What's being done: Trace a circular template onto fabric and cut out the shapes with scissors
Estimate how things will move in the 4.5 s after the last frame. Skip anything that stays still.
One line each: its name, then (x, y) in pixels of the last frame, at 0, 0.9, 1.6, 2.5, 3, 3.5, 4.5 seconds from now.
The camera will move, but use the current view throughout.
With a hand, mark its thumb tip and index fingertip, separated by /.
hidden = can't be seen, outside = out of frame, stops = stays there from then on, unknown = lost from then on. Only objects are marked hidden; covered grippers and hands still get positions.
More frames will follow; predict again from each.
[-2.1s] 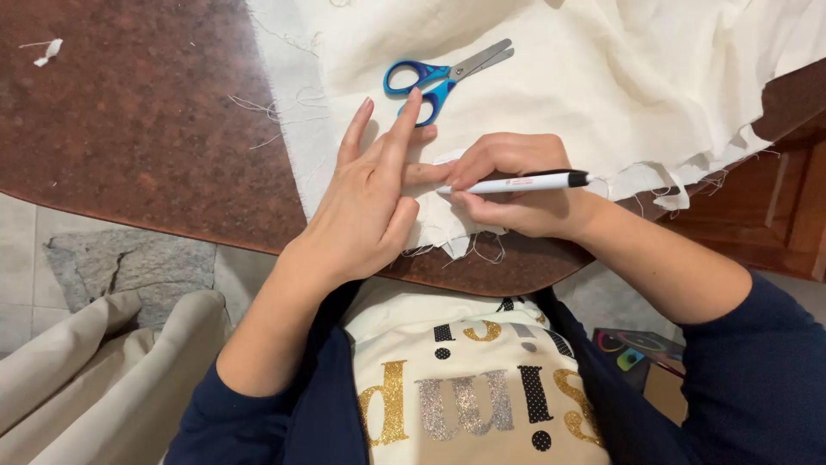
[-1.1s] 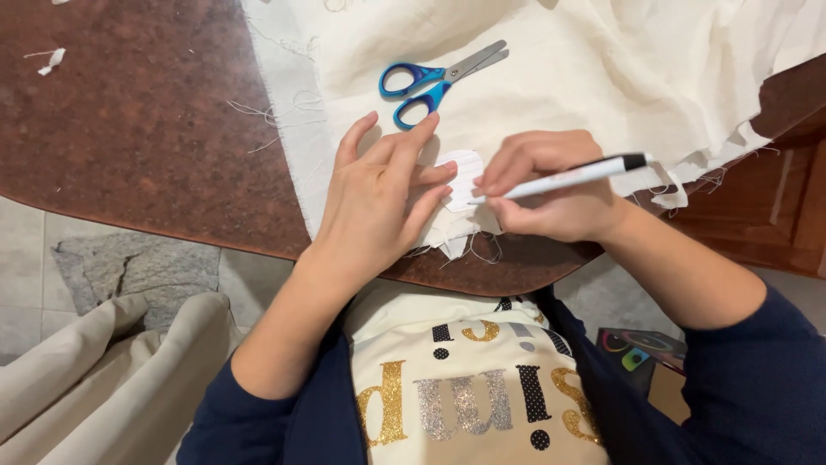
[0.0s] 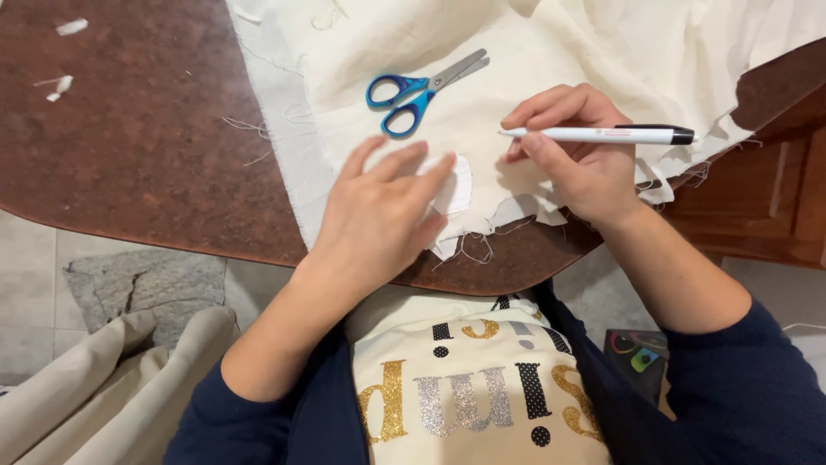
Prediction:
white and black pen: (598, 134) (271, 150) (303, 150) stops
blue-handled scissors: (425, 89) (412, 98) (513, 110) (554, 202) (590, 191) (643, 219) (540, 212)
white paper template: (456, 185) (271, 159) stops
large cream fabric sheet: (542, 78) (542, 78) (542, 78) (544, 75) (566, 55) (587, 17) (576, 25)
left hand: (438, 217)/(450, 160) (366, 234)/(376, 215) (428, 210)/(440, 179) (420, 221)/(420, 218) (440, 223)/(401, 118) (525, 152)/(544, 84) (565, 157)/(582, 61)
right hand: (523, 137)/(532, 129) (393, 115)/(387, 98) (523, 133)/(540, 137) (529, 233)/(536, 234) (563, 229)/(537, 195) (611, 262)/(613, 249) (535, 252)/(508, 238)

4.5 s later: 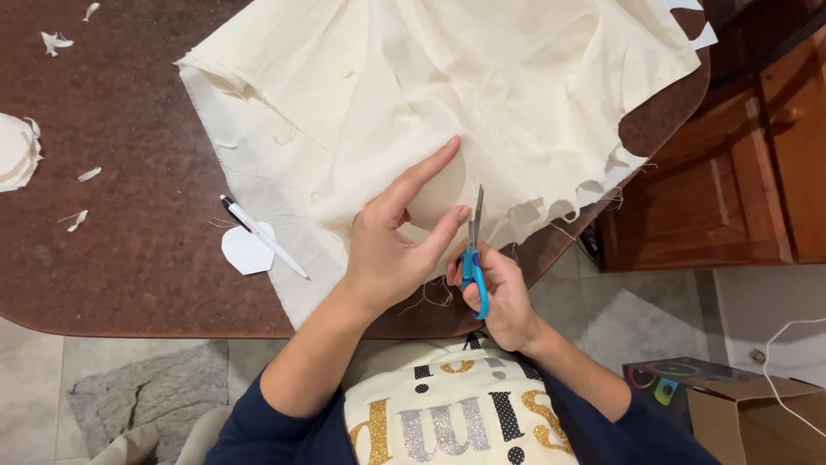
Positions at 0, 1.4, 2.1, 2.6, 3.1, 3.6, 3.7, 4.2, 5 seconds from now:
blue-handled scissors: (474, 254) (476, 258) (479, 255) stops
large cream fabric sheet: (452, 116) (443, 124) stops
left hand: (464, 208)/(450, 141) (469, 214)/(459, 152) (472, 220)/(465, 156) (479, 229)/(473, 161) (477, 229)/(472, 164) (478, 222)/(481, 175) (479, 226)/(483, 176) (475, 221)/(473, 170) (473, 226)/(475, 172)
right hand: (469, 288)/(455, 282) (470, 293)/(466, 294) (472, 291)/(468, 293) (476, 291)/(470, 289) (486, 296)/(476, 288) (482, 297)/(471, 283) (483, 297)/(471, 283) (476, 296)/(470, 291) (479, 296)/(474, 291)

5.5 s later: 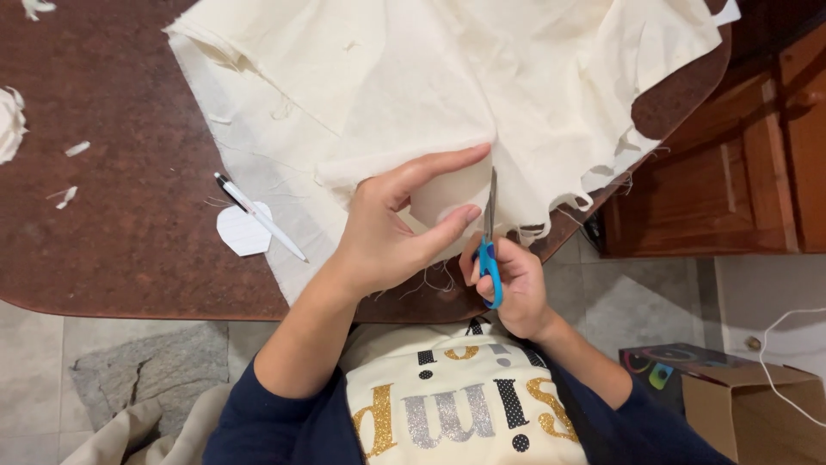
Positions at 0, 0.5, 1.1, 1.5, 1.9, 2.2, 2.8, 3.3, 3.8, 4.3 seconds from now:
blue-handled scissors: (488, 240) (483, 207) (475, 211) (476, 211) (475, 213) (476, 217) (473, 217) (483, 224) (494, 220) (508, 223)
large cream fabric sheet: (445, 103) (477, 55) (473, 61) (474, 62) (471, 64) (469, 67) (461, 69) (453, 71) (434, 84) (427, 86)
left hand: (474, 206)/(482, 150) (488, 164)/(493, 112) (480, 171)/(483, 112) (483, 172)/(489, 114) (480, 170)/(483, 110) (482, 174)/(488, 109) (481, 182)/(495, 101) (472, 186)/(489, 101) (465, 202)/(486, 128) (464, 204)/(489, 129)
right hand: (483, 281)/(478, 280) (481, 239)/(454, 232) (467, 245)/(447, 233) (465, 243)/(448, 233) (464, 244)/(456, 246) (462, 251)/(455, 250) (463, 256)/(450, 246) (474, 266)/(472, 261) (503, 263)/(488, 255) (519, 262)/(531, 260)

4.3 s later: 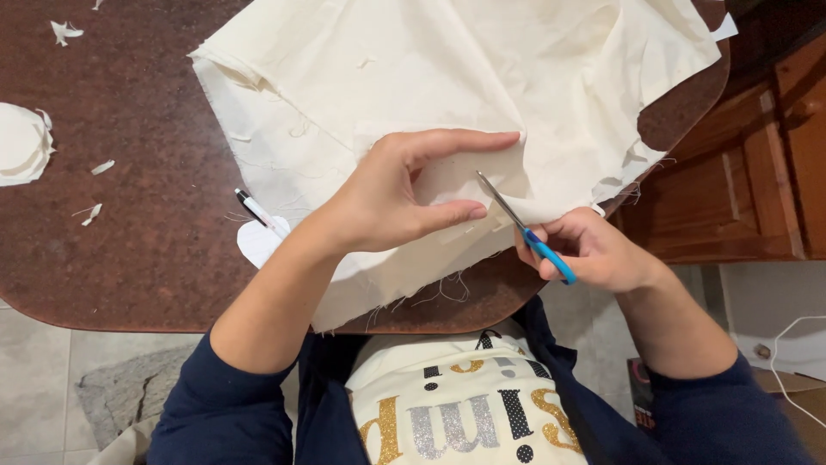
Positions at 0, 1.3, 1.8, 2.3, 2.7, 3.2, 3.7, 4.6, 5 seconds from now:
blue-handled scissors: (527, 231) (531, 223) (522, 220) (517, 218) (517, 219) (515, 219) (520, 223) (509, 224) (517, 224)
left hand: (487, 213)/(511, 140) (481, 209)/(498, 163) (484, 206)/(500, 167) (483, 210)/(502, 171) (485, 216)/(502, 173) (485, 224)/(505, 183) (479, 228)/(504, 192) (467, 238)/(489, 204) (463, 244)/(483, 214)
right hand: (540, 269)/(549, 267) (544, 259)/(567, 248) (537, 256)/(554, 246) (532, 256)/(550, 246) (529, 256)/(549, 247) (527, 257)/(557, 241) (543, 256)/(558, 242) (534, 259)/(556, 237) (547, 243)/(569, 229)

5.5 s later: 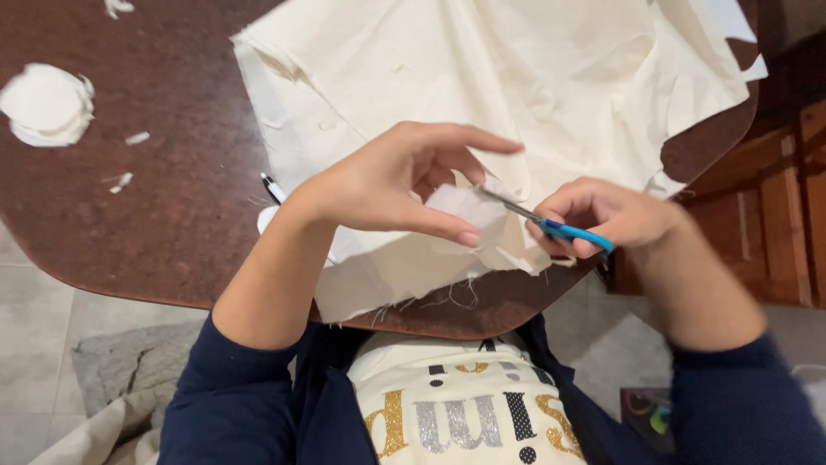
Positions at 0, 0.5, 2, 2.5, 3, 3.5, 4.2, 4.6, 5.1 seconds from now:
blue-handled scissors: (543, 222) (508, 226) (493, 246) (497, 255) (494, 258) (496, 249) stops
large cream fabric sheet: (488, 101) (514, 107) (480, 120) (480, 121) (475, 127) stops
small round cream fabric piece: (465, 217) (445, 192) (429, 213) (423, 214) (417, 215) stops
left hand: (477, 245)/(519, 151) (432, 221)/(346, 183) (457, 220)/(449, 208) (450, 217)/(444, 205) (453, 222)/(443, 217) (450, 222)/(443, 220) (446, 221)/(439, 219) (447, 230)/(437, 230) (437, 237)/(414, 244)
right hand: (581, 255)/(568, 252) (543, 268)/(516, 272) (497, 289)/(493, 277) (502, 295)/(513, 288) (506, 303)/(501, 290) (509, 293)/(503, 279) (512, 294)/(527, 283) (518, 297)/(533, 285) (530, 292)/(529, 277)

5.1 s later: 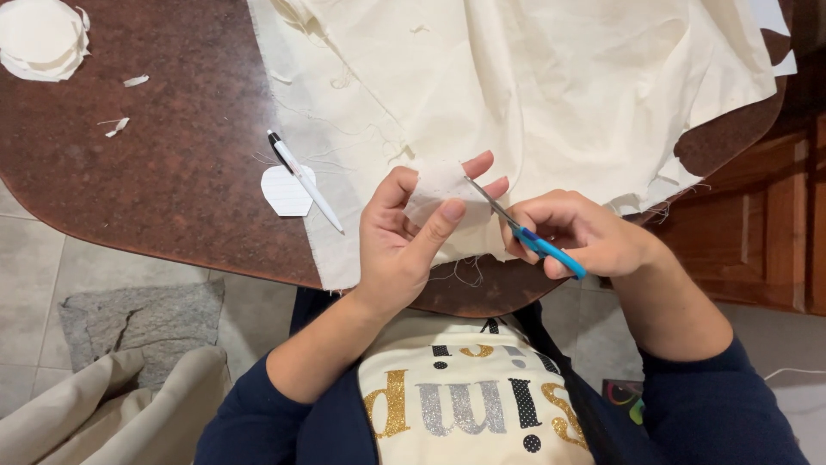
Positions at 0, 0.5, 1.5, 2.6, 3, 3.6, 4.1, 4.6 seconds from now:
small round cream fabric piece: (439, 189) (440, 191) (453, 211) (465, 226) (472, 226) (477, 229) stops
left hand: (457, 206)/(431, 212) (453, 203)/(438, 212) (456, 218)/(448, 153) (466, 228)/(456, 145) (473, 231)/(456, 151) (479, 235)/(457, 143) (477, 234)/(451, 141) (479, 235)/(450, 140)
right hand: (551, 271)/(545, 257) (546, 273)/(562, 252) (548, 280)/(570, 254) (539, 282)/(565, 257) (540, 283)/(561, 254) (539, 283)/(549, 259) (529, 283)/(548, 258) (525, 281)/(547, 254)

